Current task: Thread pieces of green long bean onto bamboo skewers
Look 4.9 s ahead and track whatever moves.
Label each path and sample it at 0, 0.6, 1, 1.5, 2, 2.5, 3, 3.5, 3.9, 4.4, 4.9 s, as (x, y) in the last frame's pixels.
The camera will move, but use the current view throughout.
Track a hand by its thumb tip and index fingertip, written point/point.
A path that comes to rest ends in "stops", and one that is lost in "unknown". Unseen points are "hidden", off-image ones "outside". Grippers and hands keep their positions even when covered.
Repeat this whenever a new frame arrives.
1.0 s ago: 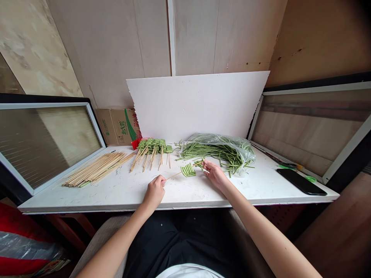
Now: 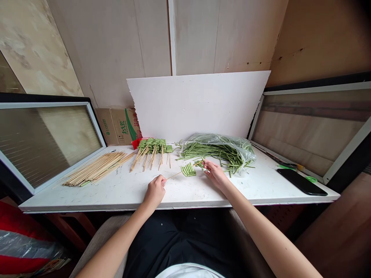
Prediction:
green long bean piece: (203, 164) (203, 164) (203, 164) (203, 164) (202, 164) (194, 169) hidden hidden hidden hidden hidden
green long bean piece: hidden hidden hidden hidden hidden hidden hidden (192, 174) (193, 173) (203, 163) (203, 163)
right hand: (205, 161)/(203, 161) (205, 161)/(203, 161) (205, 161)/(204, 162) (205, 161)/(203, 162) (204, 162)/(202, 163) (196, 166)/(196, 169) (195, 171)/(192, 166) (195, 174)/(192, 176) (196, 174)/(193, 175) (204, 163)/(202, 166) (205, 161)/(202, 164)

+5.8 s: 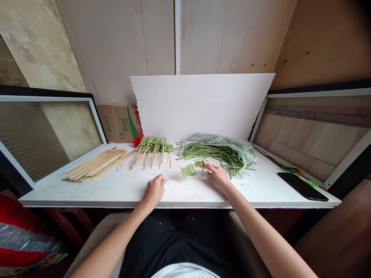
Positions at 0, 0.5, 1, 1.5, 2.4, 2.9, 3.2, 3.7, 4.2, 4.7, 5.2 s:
green long bean piece: (203, 164) (202, 164) (202, 165) (201, 165) (193, 168) hidden hidden hidden hidden hidden hidden
green long bean piece: hidden hidden hidden hidden hidden hidden (192, 172) (195, 170) (202, 164) stops
right hand: (206, 163)/(203, 164) (204, 162)/(202, 164) (203, 163)/(202, 165) (202, 163)/(201, 166) (193, 167)/(196, 170) (196, 169)/(193, 168) (196, 173)/(193, 174) (196, 171)/(193, 171) (206, 162)/(202, 164) stops

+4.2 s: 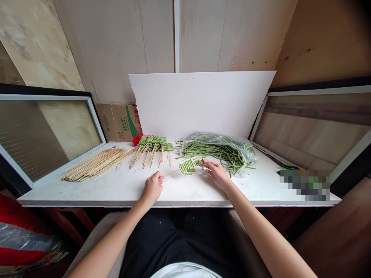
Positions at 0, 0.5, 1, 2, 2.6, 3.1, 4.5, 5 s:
green long bean piece: (202, 162) (202, 162) (202, 162) (203, 163) (201, 163) (196, 166) hidden hidden
green long bean piece: hidden hidden hidden hidden hidden hidden (190, 171) (202, 164)
right hand: (206, 160)/(202, 163) (205, 161)/(202, 161) (204, 162)/(203, 161) (206, 161)/(203, 162) (203, 161)/(201, 164) (199, 163)/(198, 166) (193, 171)/(189, 171) (204, 161)/(201, 162)

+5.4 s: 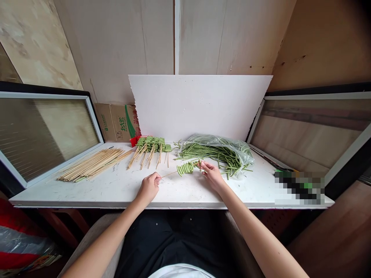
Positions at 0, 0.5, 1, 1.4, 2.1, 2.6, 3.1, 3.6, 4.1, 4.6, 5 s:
green long bean piece: hidden hidden hidden hidden (188, 171) (194, 170) (200, 164) stops
right hand: (201, 163)/(199, 163) (201, 163)/(199, 164) (201, 163)/(198, 164) (199, 162)/(197, 165) (192, 172)/(188, 170) (193, 169)/(191, 170) (201, 165)/(200, 165) (202, 163)/(201, 167) (202, 162)/(200, 164) stops

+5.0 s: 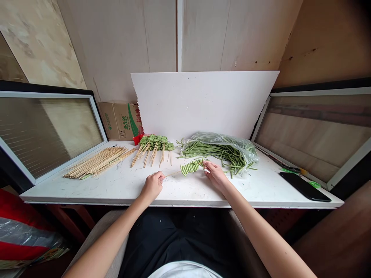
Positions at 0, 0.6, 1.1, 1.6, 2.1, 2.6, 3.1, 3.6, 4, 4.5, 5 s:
green long bean piece: hidden hidden hidden hidden (192, 170) (199, 166) (204, 161) (203, 162) stops
right hand: (204, 161)/(203, 163) (203, 162)/(201, 164) (200, 164)/(200, 167) (199, 167)/(196, 164) (196, 170)/(192, 171) (198, 166)/(195, 165) (204, 161)/(202, 160) (203, 162)/(200, 163) stops

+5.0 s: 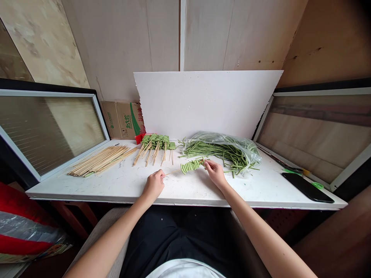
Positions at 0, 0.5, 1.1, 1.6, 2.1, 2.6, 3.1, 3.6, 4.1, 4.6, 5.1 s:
green long bean piece: hidden hidden hidden hidden hidden hidden (193, 166) (207, 166) stops
right hand: (204, 162)/(201, 163) (205, 160)/(202, 162) (206, 161)/(204, 162) (205, 161)/(203, 164) (204, 162)/(202, 164) (203, 162)/(201, 164) (194, 167)/(193, 167) (207, 164)/(206, 165) (212, 162)/(208, 165) stops

